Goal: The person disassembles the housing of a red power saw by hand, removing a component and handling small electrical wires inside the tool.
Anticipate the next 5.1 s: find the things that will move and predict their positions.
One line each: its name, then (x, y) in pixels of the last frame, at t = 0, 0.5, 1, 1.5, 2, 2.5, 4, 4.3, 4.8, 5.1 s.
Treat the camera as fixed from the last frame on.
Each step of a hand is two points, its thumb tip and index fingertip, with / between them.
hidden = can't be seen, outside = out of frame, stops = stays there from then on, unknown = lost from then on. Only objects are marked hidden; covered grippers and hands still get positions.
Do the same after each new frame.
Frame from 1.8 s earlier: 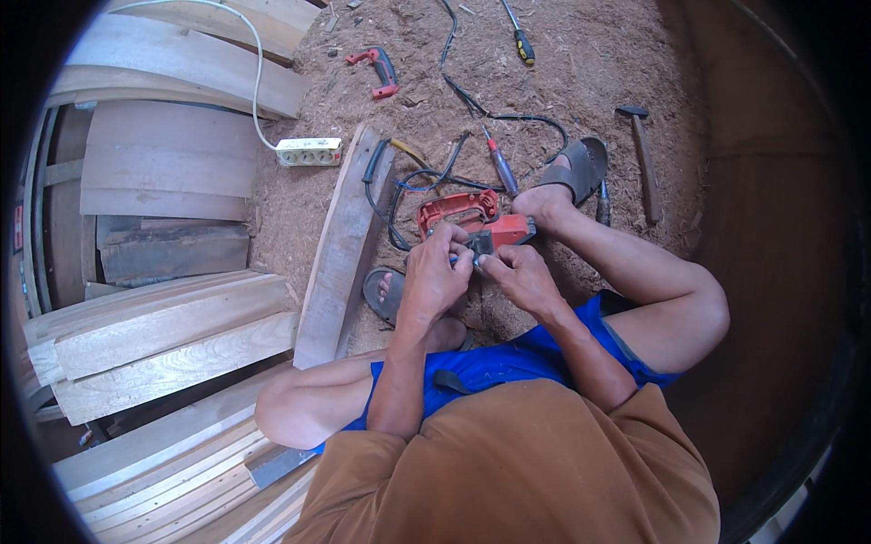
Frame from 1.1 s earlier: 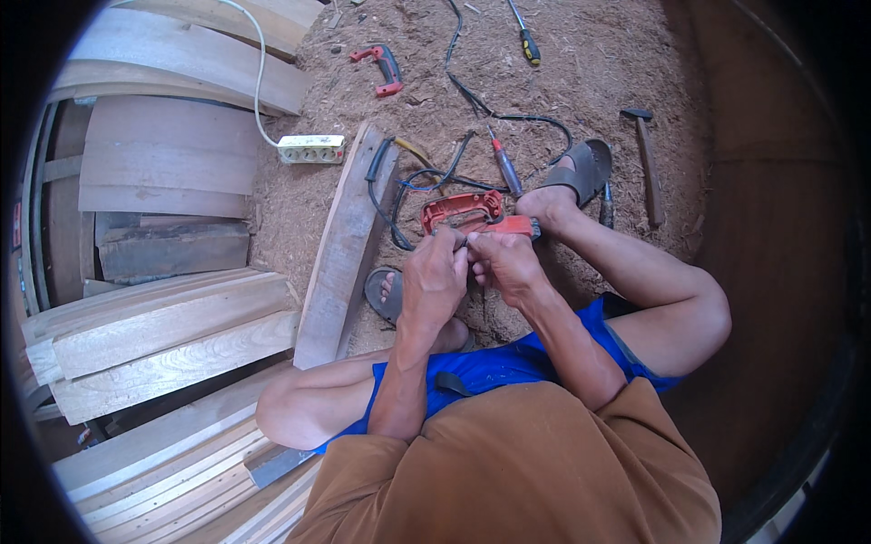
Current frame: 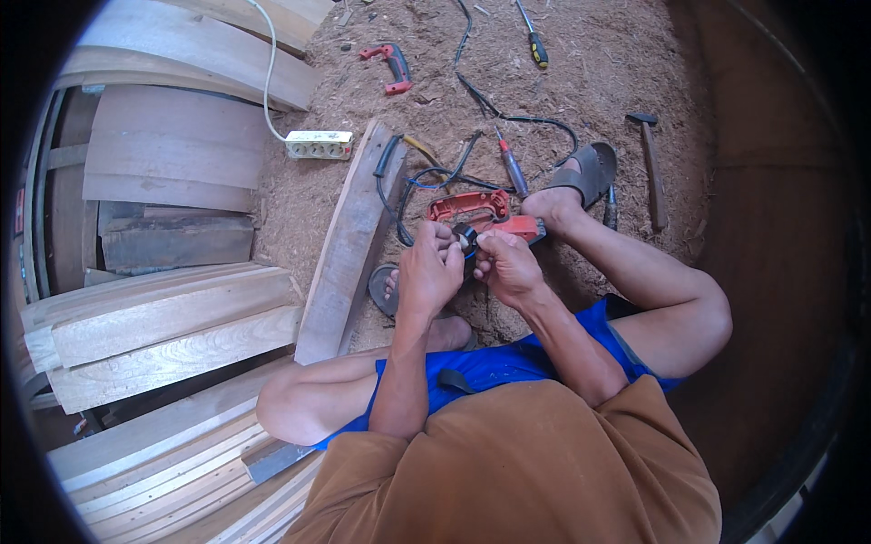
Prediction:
roll of black electrical tape: (464, 238) (455, 234) (448, 230) (493, 247) (498, 279) (494, 276) (486, 279) (485, 278) (470, 279) (467, 284)
black power cord with exposed wires: (403, 233) (401, 219) (401, 214) (400, 232) stops
left hand: (455, 244)/(445, 235) (444, 235)/(447, 217) (444, 232)/(447, 216) (466, 241)/(474, 222) (477, 260)/(487, 260) (486, 265)/(490, 264) (463, 250)/(472, 254) (468, 263)/(473, 253) (456, 261)/(465, 260) (457, 262)/(467, 262)
right hand: (477, 237)/(483, 245) (474, 240)/(474, 245) (479, 231)/(479, 218) (504, 268)/(508, 251) (510, 303)/(506, 287) (496, 284)/(501, 287) (491, 272)/(494, 283) (491, 270)/(492, 282) (477, 277)/(479, 282) (476, 282)/(480, 285)

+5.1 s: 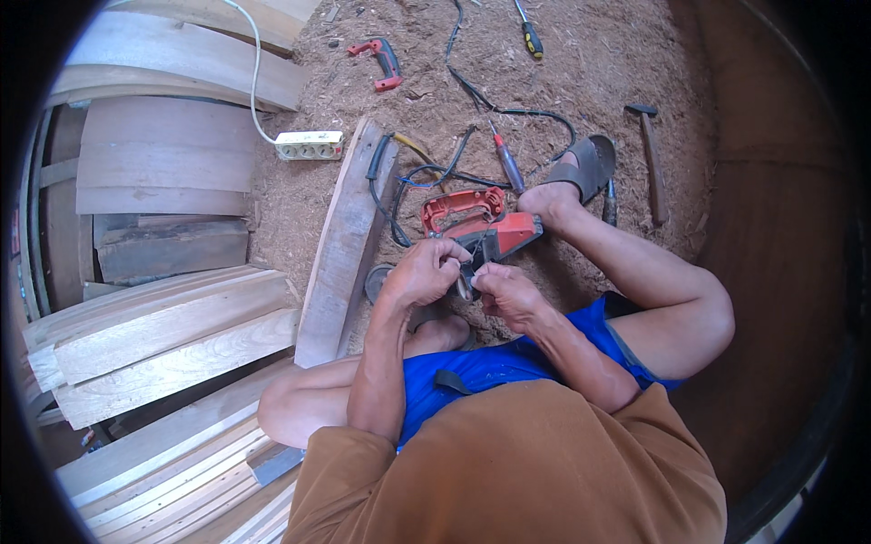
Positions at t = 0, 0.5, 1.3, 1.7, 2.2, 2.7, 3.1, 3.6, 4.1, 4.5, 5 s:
roll of black electrical tape: (464, 284) (484, 276) (473, 262) (463, 250) (450, 248) (461, 273) (496, 274) (492, 278) (494, 284) (487, 293) (470, 249)
left hand: (454, 262)/(464, 261) (462, 268)/(472, 266) (460, 262)/(469, 250) (459, 264)/(453, 250) (445, 251)/(445, 229) (449, 281)/(461, 263) (468, 261)/(479, 257) (494, 253)/(484, 264) (491, 259)/(479, 267) (470, 266)/(466, 260) (451, 248)/(452, 234)
right hand: (473, 283)/(477, 285) (495, 279)/(504, 286) (475, 262)/(483, 267) (473, 250)/(474, 256) (472, 250)/(477, 256) (468, 248)/(463, 253) (479, 280)/(490, 258) (491, 275)/(489, 280) (495, 277)/(492, 283) (476, 275)/(471, 281) (474, 255)/(469, 253)

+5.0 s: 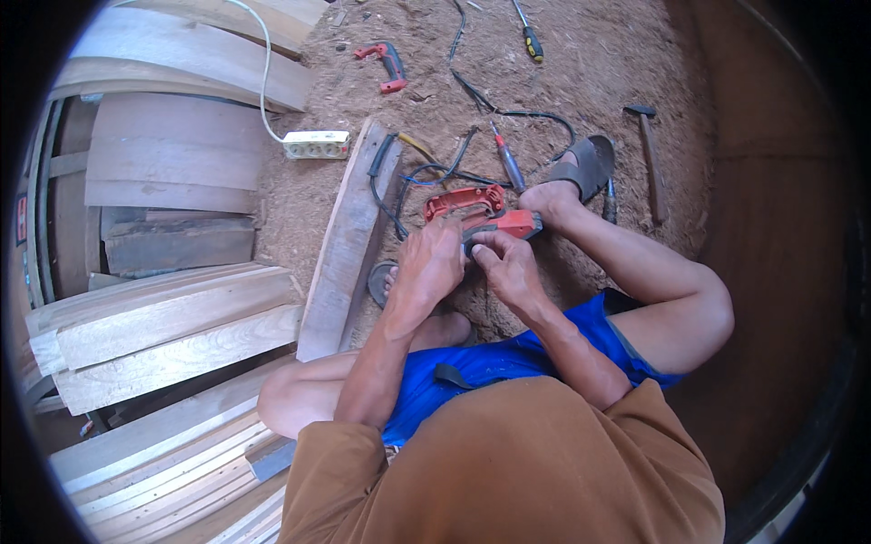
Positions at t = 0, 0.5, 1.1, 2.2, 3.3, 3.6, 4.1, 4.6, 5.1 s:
roll of black electrical tape: (472, 245) (454, 242) (455, 248) (457, 261) (482, 275) (470, 274) (460, 253) (445, 252) (442, 245)
left hand: (454, 242)/(455, 229) (449, 252)/(446, 239) (442, 248)/(451, 229) (446, 266)/(456, 247) (472, 252)/(473, 257) (462, 252)/(461, 248) (446, 245)/(449, 234) (435, 254)/(433, 236) (432, 251)/(427, 231)
right hand: (476, 250)/(471, 249) (456, 239)/(459, 251) (472, 244)/(478, 254) (466, 246)/(462, 253) (490, 273)/(475, 278) (466, 263)/(457, 268) (453, 256)/(458, 257) (451, 249)/(450, 260) (463, 244)/(463, 258)

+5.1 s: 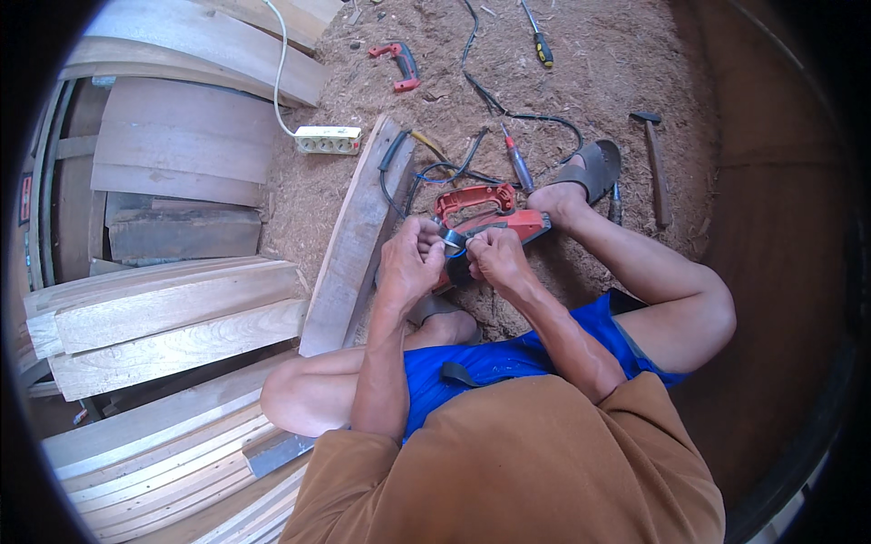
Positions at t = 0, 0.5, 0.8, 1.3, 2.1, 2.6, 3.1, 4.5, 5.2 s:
roll of black electrical tape: (452, 242) (450, 247) (465, 257) (497, 260) (504, 255) (503, 252) (501, 245) hidden hidden
red and black power saw body: (489, 223) (489, 223) (489, 223) (489, 223) (489, 223) (489, 223) (489, 223) (479, 235) (471, 234)
left hand: (441, 247)/(437, 228) (451, 253)/(454, 240) (453, 257)/(465, 242) (475, 244)/(477, 240) (485, 249)/(480, 247) (485, 252)/(480, 246) (486, 252)/(486, 245) (457, 243)/(460, 230) (446, 235)/(447, 221)
right hand: (471, 241)/(471, 256) (471, 237)/(470, 249) (478, 245)/(475, 248) (483, 268)/(483, 256) (494, 263)/(492, 248) (495, 255)/(497, 250) (497, 252)/(499, 244) (513, 218)/(501, 211) (476, 223)/(482, 222)

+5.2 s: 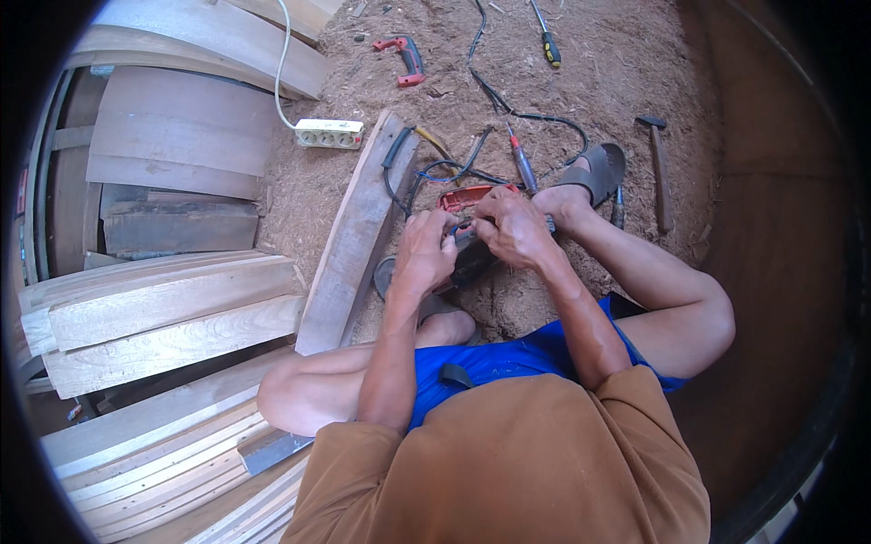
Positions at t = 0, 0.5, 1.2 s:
left hand: (448, 235)/(450, 220) (471, 234)/(468, 226) (472, 228)/(470, 219)

